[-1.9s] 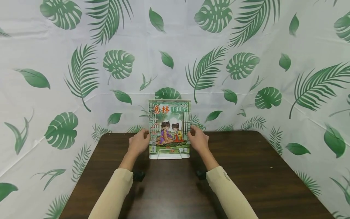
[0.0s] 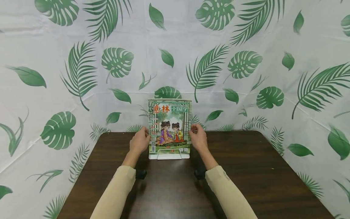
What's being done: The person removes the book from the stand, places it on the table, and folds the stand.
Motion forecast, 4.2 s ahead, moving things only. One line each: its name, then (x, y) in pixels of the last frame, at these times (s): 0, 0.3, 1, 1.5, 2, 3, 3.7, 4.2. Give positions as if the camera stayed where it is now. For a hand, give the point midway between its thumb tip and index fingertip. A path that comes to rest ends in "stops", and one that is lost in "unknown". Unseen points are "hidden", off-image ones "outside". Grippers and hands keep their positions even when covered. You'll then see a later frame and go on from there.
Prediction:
green illustrated magazine: (170, 126) (170, 126) (170, 122) (170, 120) (170, 118) (172, 111) (175, 110) (183, 111)
left hand: (151, 134) (151, 133) (151, 130) (151, 127) (151, 126) (152, 119) (154, 117) (162, 116)
right hand: (191, 129) (192, 128) (192, 125) (192, 124) (192, 122) (194, 117) (197, 115) (205, 116)

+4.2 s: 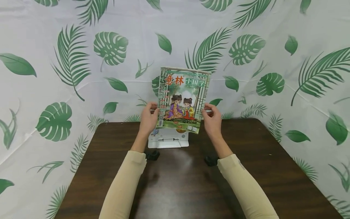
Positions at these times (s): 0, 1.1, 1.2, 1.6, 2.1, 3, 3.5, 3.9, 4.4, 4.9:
green illustrated magazine: (182, 101) (212, 109) (214, 110) (219, 117) (225, 125) (226, 142) (224, 147) stops
left hand: (161, 107) (189, 110) (191, 111) (198, 115) (205, 121) (208, 131) (207, 137) (205, 140) (207, 144) (206, 149)
right hand: (205, 106) (234, 116) (237, 118) (243, 124) (249, 131) (247, 140) (244, 144) (246, 144) (246, 149) (245, 151)

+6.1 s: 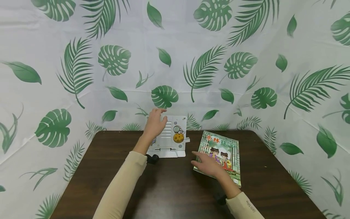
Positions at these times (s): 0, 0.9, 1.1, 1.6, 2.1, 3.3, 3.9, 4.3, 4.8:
left hand: (168, 114) (158, 115) (158, 115) (159, 117) (158, 119) (153, 120) (153, 122) stops
right hand: (194, 157) (183, 161) (182, 162) (181, 162) (183, 160) (184, 155) (184, 154) (184, 153) (184, 151)

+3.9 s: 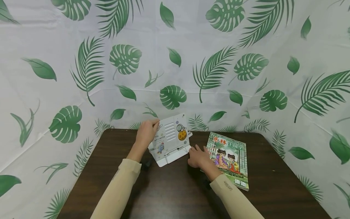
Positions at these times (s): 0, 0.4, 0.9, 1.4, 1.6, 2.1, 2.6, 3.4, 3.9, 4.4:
left hand: (161, 121) (161, 122) (161, 123) (162, 127) (161, 129) (160, 132) (160, 135) (165, 138) (165, 139) (171, 140)
right hand: (191, 155) (191, 153) (190, 151) (190, 150) (190, 149) (190, 147) (189, 146) (188, 144) (188, 142) (188, 140)

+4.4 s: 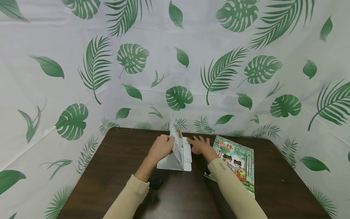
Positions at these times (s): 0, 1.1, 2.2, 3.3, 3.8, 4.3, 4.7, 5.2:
left hand: (175, 142) (172, 140) (176, 145) (178, 147) (177, 150) (176, 149) (175, 134) (173, 139)
right hand: (193, 142) (182, 133) (173, 139) (187, 136) (188, 136) (189, 137) (184, 137) (171, 141)

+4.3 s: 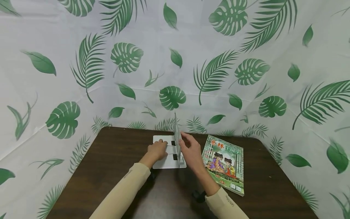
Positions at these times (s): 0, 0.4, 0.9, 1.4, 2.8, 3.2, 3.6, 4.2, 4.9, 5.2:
white folding book stand: (176, 147) (173, 148) (168, 144) (168, 143) (163, 149) stops
left hand: (169, 148) (169, 133) (167, 137) (156, 146) (143, 160) (145, 158) (146, 160) (146, 161) (146, 161) (146, 158)
right hand: (182, 135) (177, 136) (164, 140) (156, 149) (151, 159) (169, 142) (176, 139) (176, 141) (177, 141) (179, 142)

